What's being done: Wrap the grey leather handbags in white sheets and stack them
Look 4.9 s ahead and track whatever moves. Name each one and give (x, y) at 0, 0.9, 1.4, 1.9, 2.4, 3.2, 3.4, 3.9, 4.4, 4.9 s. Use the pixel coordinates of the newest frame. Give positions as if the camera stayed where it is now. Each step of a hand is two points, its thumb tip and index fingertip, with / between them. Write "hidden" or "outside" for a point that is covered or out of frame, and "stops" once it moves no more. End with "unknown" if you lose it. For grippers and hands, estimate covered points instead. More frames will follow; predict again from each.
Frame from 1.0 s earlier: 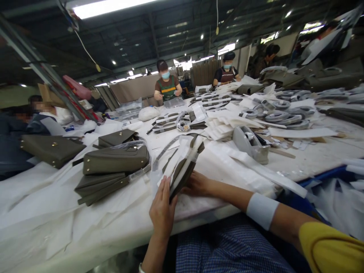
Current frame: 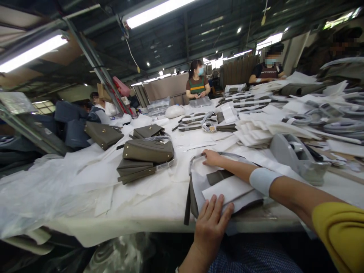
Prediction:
grey leather handbag with white wrapping: (223, 191) (224, 187) (224, 187) (225, 184) (231, 182) (228, 184) stops
small translucent white wrapping strip: (229, 226) (229, 226) (229, 226) (229, 226) (229, 226) (229, 226) (229, 226) (229, 226) (228, 238) (242, 244)
left hand: (224, 215)/(232, 206) (222, 210)/(231, 200) (224, 207)/(232, 198) (224, 206)/(229, 195) (223, 209)/(220, 199) (219, 208)/(223, 196) (220, 208)/(223, 196) (223, 209)/(226, 196) (221, 209)/(227, 195) (220, 205)/(226, 193)
right hand: (202, 161)/(202, 156) (197, 159)/(198, 163) (197, 157)/(196, 157) (204, 169)/(199, 170) (224, 195)/(212, 195) (209, 177)/(207, 175) (204, 178)/(203, 181) (252, 228)/(238, 225) (235, 231)/(229, 232) (256, 248)/(244, 252)

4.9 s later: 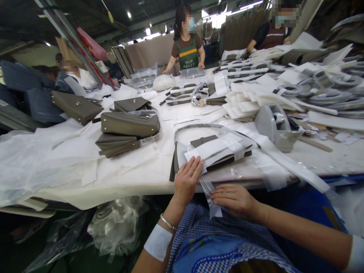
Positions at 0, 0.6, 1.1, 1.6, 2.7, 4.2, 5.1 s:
small translucent white wrapping strip: (212, 199) (208, 165) (195, 158) stops
piece of clear tape: hidden hidden hidden hidden (284, 122) (197, 150) (190, 154)
left hand: (198, 171)/(204, 161) (199, 173)/(204, 165) (198, 171)/(201, 167) (197, 170)/(200, 165) (195, 169)/(200, 158) (194, 170)/(200, 159) (196, 168)/(200, 162)
right hand: (223, 201)/(213, 204) (210, 160)/(204, 162) (195, 152)/(197, 152) (192, 148)/(195, 146) (288, 112)/(282, 117) (203, 153)/(204, 155) (193, 153)/(192, 152)

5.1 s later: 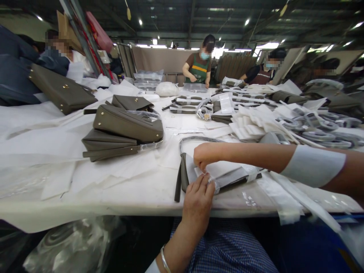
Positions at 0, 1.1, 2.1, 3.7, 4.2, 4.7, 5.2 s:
grey leather handbag with white wrapping: (216, 174) (216, 174) (215, 174) hidden (255, 158) (248, 164) (246, 163)
coiled strap in plastic sleeve: hidden hidden hidden (292, 116) (296, 147) (268, 124) (251, 130)
right hand: (204, 170)/(203, 169) (198, 167)/(195, 162) (213, 152)/(210, 148) (289, 116)/(291, 118) (311, 145)/(284, 156) (296, 119)/(258, 121) (318, 151)/(301, 160)

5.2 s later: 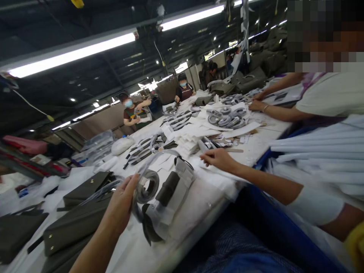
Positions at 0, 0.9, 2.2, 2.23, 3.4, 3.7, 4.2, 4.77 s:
grey leather handbag with white wrapping: (167, 199) (165, 197) (155, 212) (154, 212) (165, 189) (169, 188) (166, 198) (166, 194)
coiled strap in plastic sleeve: (148, 186) (149, 185) (148, 197) (148, 197) (156, 196) (155, 197) (154, 199) (150, 191)
tan and cream paper band: (234, 150) (195, 171) (149, 185) (149, 186) (149, 186) (151, 186) (150, 190) (147, 187)
left hand: (139, 174)/(143, 178) (142, 174)/(144, 179) (145, 183)/(149, 177) (145, 184)/(150, 180) (149, 194)/(148, 181) (154, 198)/(151, 181) (151, 192)/(152, 184) (146, 191)/(146, 183)
right hand: (201, 157)/(203, 163) (204, 175)/(201, 173) (150, 179)/(152, 186) (152, 177)/(152, 185) (152, 186)/(162, 195) (153, 189)/(162, 197) (160, 187)/(159, 190) unknown

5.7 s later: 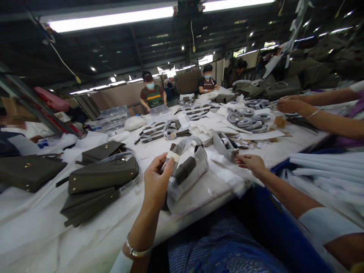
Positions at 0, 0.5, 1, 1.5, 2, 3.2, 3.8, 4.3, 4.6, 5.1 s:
coiled strap in plastic sleeve: (172, 162) (170, 165) (174, 164) (173, 168) (175, 167) (177, 168) (178, 166) (175, 169) stops
tan and cream paper band: (173, 157) (173, 158) (176, 158) (174, 159) (178, 161) (176, 162) (175, 160) (179, 157) (181, 154) (181, 154)
piece of clear tape: (235, 157) (235, 160) (209, 166) (176, 160) (181, 162) (181, 163) hidden hidden hidden hidden
hang tag with string: hidden hidden hidden hidden hidden hidden hidden hidden (254, 137) (239, 134)
left hand: (173, 159)/(170, 153) (172, 160)/(170, 153) (175, 162)/(173, 155) (176, 166)/(173, 157) (178, 165)/(172, 157) (176, 166)/(168, 158) (174, 163)/(166, 156) unknown
right hand: (234, 156)/(238, 158) (235, 157)/(238, 160) (212, 163)/(211, 163) (177, 161)/(184, 171) (185, 163)/(183, 168) (179, 162)/(180, 161) (210, 151)/(207, 152) (248, 144)/(250, 144) (253, 134)/(252, 135) (235, 132)/(233, 133)

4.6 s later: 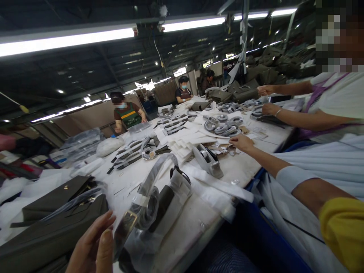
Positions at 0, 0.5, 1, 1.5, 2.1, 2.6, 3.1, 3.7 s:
grey leather handbag with white wrapping: (160, 210) (160, 210) (160, 210) (160, 210) (153, 226) (142, 232) (131, 242) (131, 242)
coiled strap in plastic sleeve: (148, 207) (148, 207) (148, 207) (150, 206) (154, 205) (150, 203) (144, 215) hidden
tan and cream paper band: (140, 200) (140, 200) (140, 200) (140, 200) (148, 196) (143, 199) (133, 210) (133, 210)
hang tag with string: (231, 144) (210, 152) (180, 255) (186, 238) (149, 247) (137, 261) (134, 267) outside
right hand: (230, 142)/(229, 142) (206, 152)/(206, 152) (183, 218)/(175, 195) (185, 241)/(176, 225) (141, 244)/(143, 235) (124, 256)/(128, 245) (137, 267)/(133, 255) (105, 265)/(100, 259)

